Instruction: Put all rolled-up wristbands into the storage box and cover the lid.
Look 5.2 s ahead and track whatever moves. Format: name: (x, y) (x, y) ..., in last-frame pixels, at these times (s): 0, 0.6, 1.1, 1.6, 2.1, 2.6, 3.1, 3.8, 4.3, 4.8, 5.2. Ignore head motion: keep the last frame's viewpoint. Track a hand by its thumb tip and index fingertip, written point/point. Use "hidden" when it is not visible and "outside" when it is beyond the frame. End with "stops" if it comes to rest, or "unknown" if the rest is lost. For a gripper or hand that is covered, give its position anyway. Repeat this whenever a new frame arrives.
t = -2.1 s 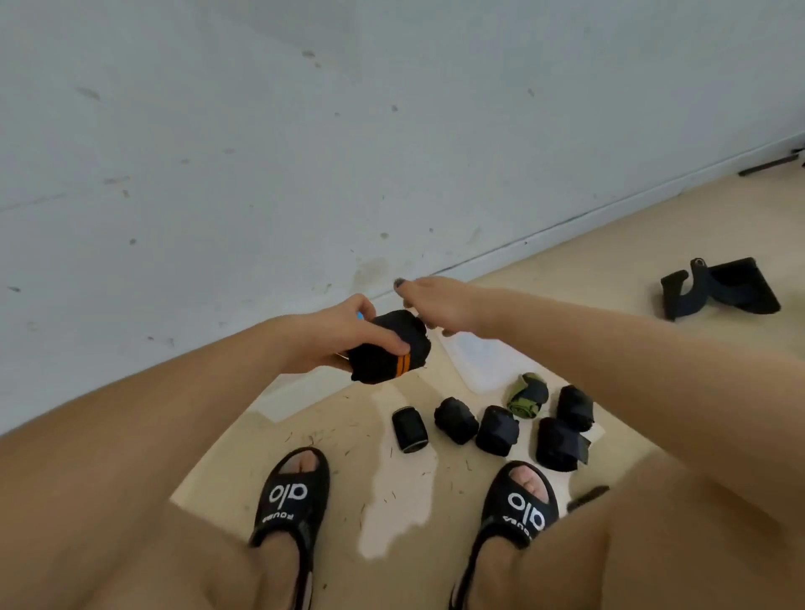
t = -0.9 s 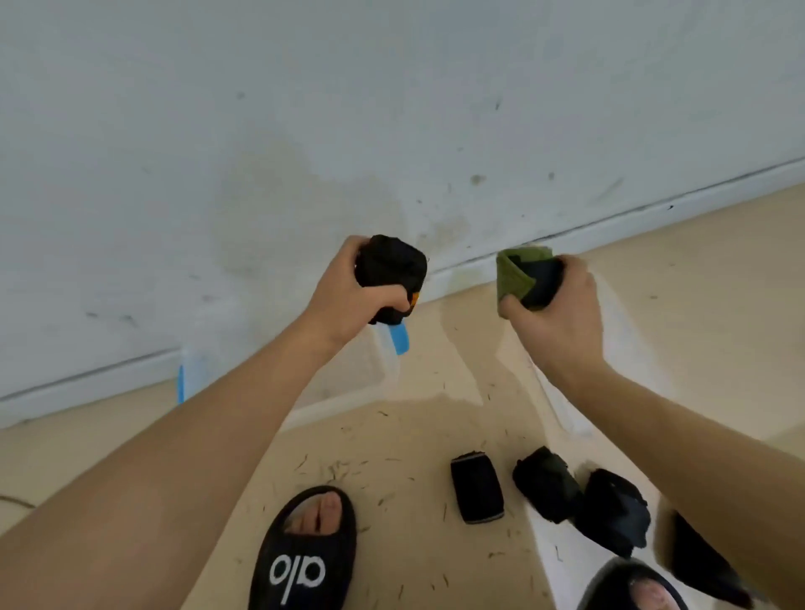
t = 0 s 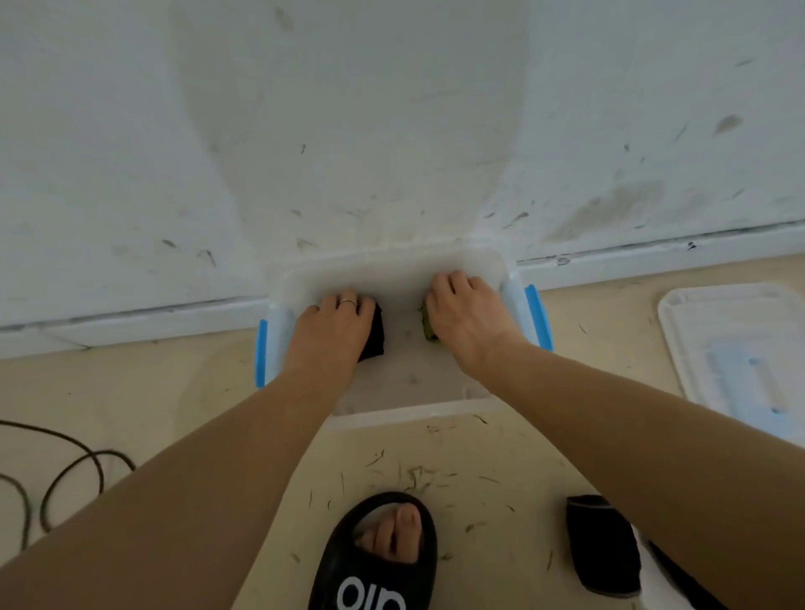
green and black wristband: (430, 319) (446, 327) (460, 334) stops
rolled black wristband: (699, 561) (699, 561) (719, 597) (733, 553) (381, 338) (373, 375) (379, 394) hidden hidden hidden (366, 381)
rolled black wristband: outside outside outside outside (536, 315) (427, 366) (439, 376) hidden hidden hidden (464, 374)
left hand: (343, 353)/(361, 299) (501, 317)/(504, 275) (704, 577)/(775, 549) (737, 588)/(752, 527) (402, 385)/(397, 324) (379, 397)/(375, 348) (407, 349)/(412, 327) outside outside outside outside
right hand: (457, 315)/(442, 291) (641, 282)/(642, 248) outside/(795, 540) outside (518, 332)/(544, 273) (428, 355)/(447, 334) (453, 344)/(438, 330) outside outside outside outside

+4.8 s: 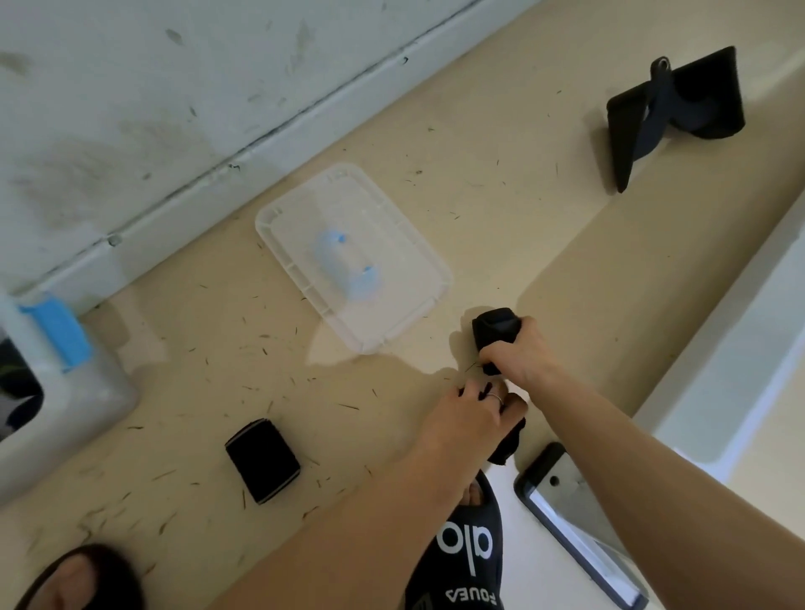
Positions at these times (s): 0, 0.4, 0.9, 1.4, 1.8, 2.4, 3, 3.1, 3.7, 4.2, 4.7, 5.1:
rolled black wristband with loose strap: (506, 435) (351, 329) outside outside outside outside stops
rolled black wristband: (496, 333) (354, 226) outside outside outside outside stops
black wristband with gray edges: (263, 460) (263, 460) (263, 460) (263, 460) (263, 460) (263, 460) (191, 405) (54, 335) outside outside outside outside
clear box lid with blue handle: (353, 257) (353, 257) (353, 257) (353, 257) (353, 257) (353, 257) (353, 257) (353, 257) (353, 257) (353, 257) (266, 177) (95, 179)
left hand: (462, 442)/(494, 406) (353, 363)/(343, 287) outside outside outside outside (1, 386)/outside outside outside (121, 332)/(135, 314) (173, 303)/(136, 243) (49, 242)/outside
right hand: (488, 356)/(507, 330) (360, 262)/(375, 197) outside outside outside outside (210, 435)/(222, 381) (106, 359)/(118, 301) outside (302, 330)/(314, 309) (285, 236)/(282, 221) (104, 216)/(121, 190)

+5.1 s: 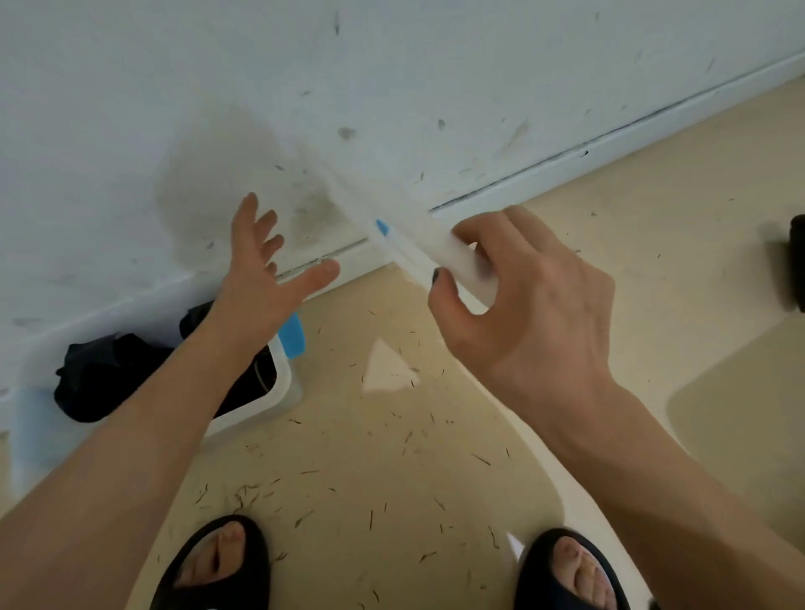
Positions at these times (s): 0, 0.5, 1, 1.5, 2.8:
clear box lid with blue handle: (392, 226) (298, 258) (191, 333) (175, 377) (179, 377)
left hand: (333, 263)/(259, 195) (165, 219)/(153, 254) (14, 340)/(29, 391) (13, 409)/(25, 451) (9, 412)/(2, 443)
right hand: (447, 265)/(455, 247) (393, 222)/(412, 168) (314, 299)/(323, 254) (261, 315)/(269, 289) (263, 319)/(262, 294)

